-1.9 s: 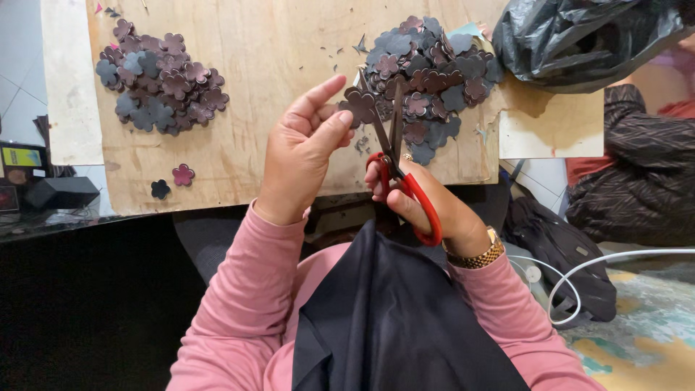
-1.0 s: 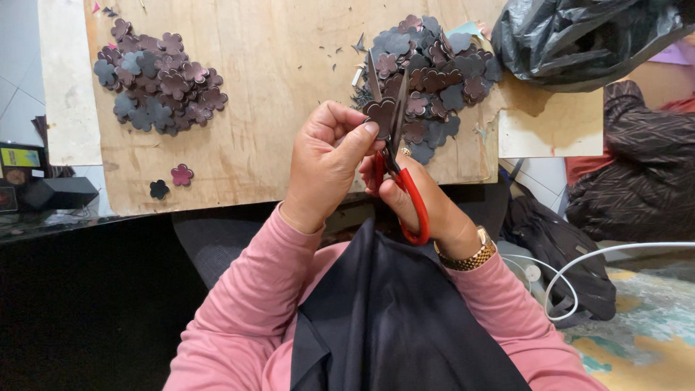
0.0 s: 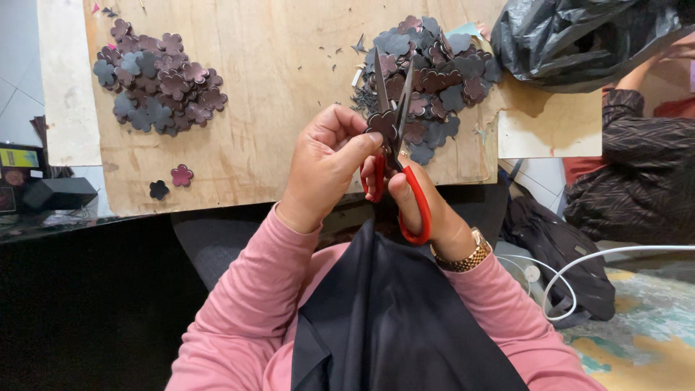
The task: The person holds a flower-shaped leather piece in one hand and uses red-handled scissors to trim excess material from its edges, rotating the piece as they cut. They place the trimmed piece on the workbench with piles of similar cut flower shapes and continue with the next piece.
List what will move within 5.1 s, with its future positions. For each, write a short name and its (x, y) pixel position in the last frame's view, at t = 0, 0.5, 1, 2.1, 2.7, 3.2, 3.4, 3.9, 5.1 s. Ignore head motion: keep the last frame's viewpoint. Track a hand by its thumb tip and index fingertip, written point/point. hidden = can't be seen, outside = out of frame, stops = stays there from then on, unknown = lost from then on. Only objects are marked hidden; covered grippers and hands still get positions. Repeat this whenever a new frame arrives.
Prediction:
red-handled scissors: (393, 161) (397, 162) (403, 158) (401, 165) (405, 167) stops
dark brown leather flower piece: (381, 126) (385, 131) (395, 127) (364, 120) (358, 116) (379, 115) (384, 116) (395, 121) (396, 121)
left hand: (373, 137)/(362, 133) (383, 138)/(376, 138) (392, 136)/(386, 131) (365, 126)/(365, 119) (354, 116)/(359, 112) (376, 121)/(378, 111) (379, 121)/(383, 111) (378, 128)/(383, 117) (382, 130)/(377, 127)
right hand: (400, 182)/(368, 178) (405, 185)/(370, 175) (406, 176)/(380, 169) (393, 195)/(373, 177) (399, 199)/(376, 177) (405, 201)/(379, 182) (400, 203)/(378, 180) (400, 192)/(376, 177) (408, 197)/(376, 179)

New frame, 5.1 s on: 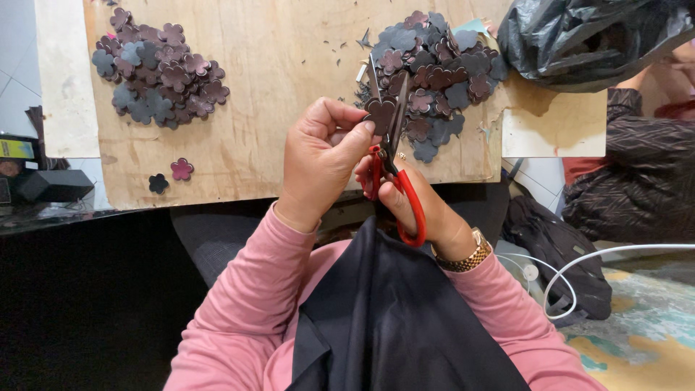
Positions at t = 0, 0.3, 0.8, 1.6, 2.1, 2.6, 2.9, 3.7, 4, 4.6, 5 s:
left hand: (366, 125)/(360, 122) (365, 124)/(360, 121) (362, 121)/(357, 116) (371, 126)/(371, 127) (370, 121)/(371, 124) (359, 129)/(359, 133) (360, 133)/(360, 135) (364, 134)/(360, 138) (366, 138)/(361, 144) (363, 135)/(363, 139) (375, 141)/(369, 150)
right hand: (389, 190)/(361, 174) (393, 189)/(368, 178) (390, 186)/(373, 184) (392, 184)/(371, 183) (395, 185)/(370, 180) (396, 198)/(377, 190) (390, 205)/(374, 190) (385, 212)/(370, 189) (393, 209)/(378, 196) (403, 200)/(382, 201) (406, 203)/(377, 195)

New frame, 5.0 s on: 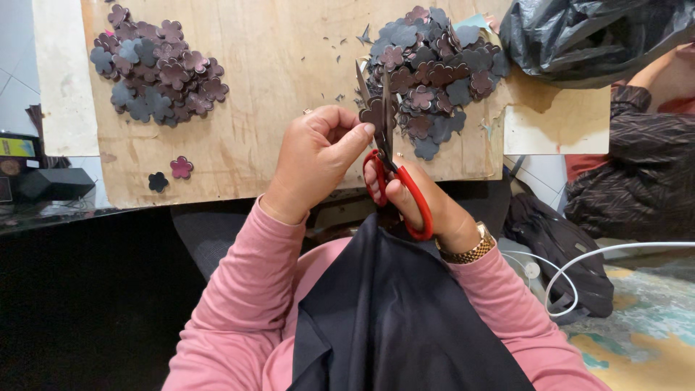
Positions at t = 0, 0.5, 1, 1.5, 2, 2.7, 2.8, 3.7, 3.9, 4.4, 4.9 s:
red-handled scissors: (388, 159) (390, 162) (452, 127) (414, 89) (441, 91) (435, 109) (436, 109) (381, 161) (373, 164) stops
dark brown leather flower piece: (375, 115) (370, 114) (398, 132) (356, 99) (346, 100) (356, 115) (362, 123) (351, 101) (356, 110) stops
left hand: (367, 128)/(362, 137) (364, 129)/(365, 130) (388, 148)/(387, 145) (343, 115)/(347, 113) (330, 112)/(335, 114) (348, 121)/(350, 112) (354, 126)/(358, 119) (340, 115)/(339, 104) (343, 122)/(339, 110) (348, 127)/(335, 105) (348, 125)/(332, 107)
right hand: (395, 186)/(369, 182) (395, 193)/(375, 184) (405, 142)/(400, 132) (370, 106)/(370, 104) (399, 100)/(396, 100) (390, 130)/(384, 129) (392, 129)/(386, 126) (357, 185)/(354, 169) (350, 197)/(347, 172) (350, 190)/(350, 166) (371, 178)/(359, 185)

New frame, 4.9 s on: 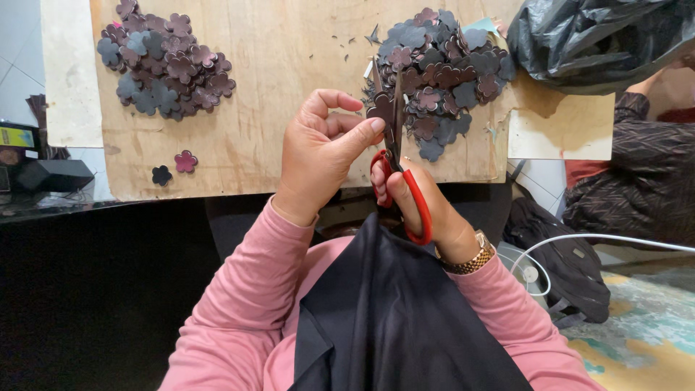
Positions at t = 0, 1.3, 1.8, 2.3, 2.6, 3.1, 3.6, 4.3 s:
red-handled scissors: (394, 162) (394, 162) (395, 168) (395, 171) (395, 171) (394, 168) (392, 168) (438, 117)
dark brown leather flower piece: (381, 111) (384, 114) (379, 107) (377, 125) (378, 126) (377, 121) (379, 127) (389, 119)
left hand: (373, 125)/(357, 107) (375, 125)/(373, 131) (368, 120)/(369, 125) (365, 133)/(363, 139) (366, 134)/(362, 139) (366, 131)/(364, 137) (370, 134)/(366, 139) (378, 134)/(379, 131)
right hand: (396, 177)/(378, 184) (394, 182)/(379, 184) (400, 189)/(378, 191) (396, 194)/(384, 196) (395, 194)/(386, 195) (396, 185)/(384, 197) (395, 186)/(378, 193) (395, 129)/(387, 124)

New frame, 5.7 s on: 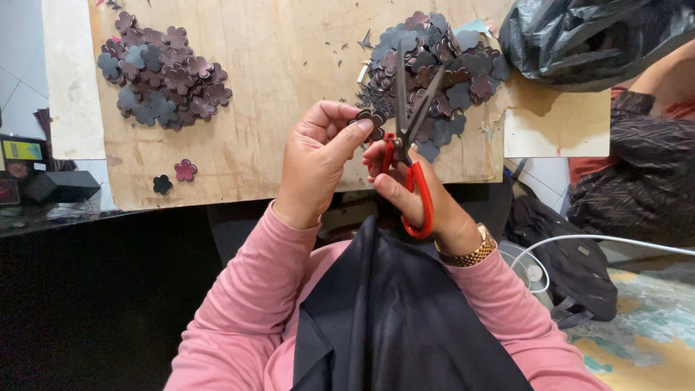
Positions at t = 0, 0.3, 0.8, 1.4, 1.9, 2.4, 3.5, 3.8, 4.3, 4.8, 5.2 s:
red-handled scissors: (403, 149) (391, 162) (389, 164) (387, 164) (384, 164) (383, 165) (380, 165) (380, 165) (389, 165) stops
dark brown leather flower piece: (368, 124) (372, 126) (373, 137) (374, 135) (370, 135) (369, 135) (367, 133) (366, 132) (372, 133) stops
left hand: (365, 123)/(358, 113) (364, 127)/(353, 124) (369, 135)/(360, 127) (369, 134)/(356, 133) (369, 133)/(366, 120) (369, 132)/(366, 122) (367, 132)/(366, 121) (367, 131)/(366, 122) (371, 134)/(377, 117) (371, 135)/(365, 118) (373, 137)/(367, 127)
right hand: (377, 181)/(371, 153) (373, 190)/(364, 167) (372, 190)/(364, 175) (373, 188)/(365, 178) (368, 186)/(364, 178) (362, 188)/(363, 182) (354, 191)/(362, 185) (355, 192)/(363, 184) (363, 194)/(363, 176) (368, 199)/(366, 178) (375, 198)/(364, 184)

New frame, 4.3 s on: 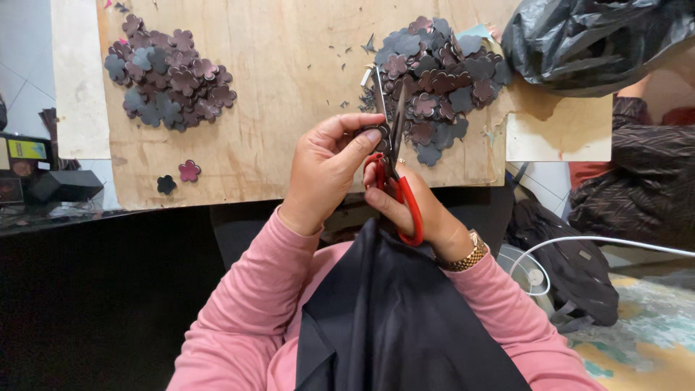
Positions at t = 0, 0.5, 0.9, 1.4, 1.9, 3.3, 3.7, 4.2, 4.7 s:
dark brown leather flower piece: (375, 137) (374, 138) (377, 141) (379, 144) (381, 138) (364, 138) (359, 136) (355, 135) (351, 134)
left hand: (374, 137)/(380, 120) (374, 139)/(368, 122) (376, 141)/(370, 131) (377, 143)/(372, 136) (377, 140)/(366, 139) (364, 137)/(351, 110) (361, 135)/(348, 105) (359, 134)/(344, 100) (357, 133)/(340, 97)
right hand: (366, 197)/(366, 179) (370, 202)/(368, 181) (377, 201)/(366, 187) (375, 199)/(368, 185) (386, 189)/(370, 184) (386, 187)/(372, 194) (384, 190)/(374, 195) (383, 187)/(377, 197) (379, 188)/(378, 199)

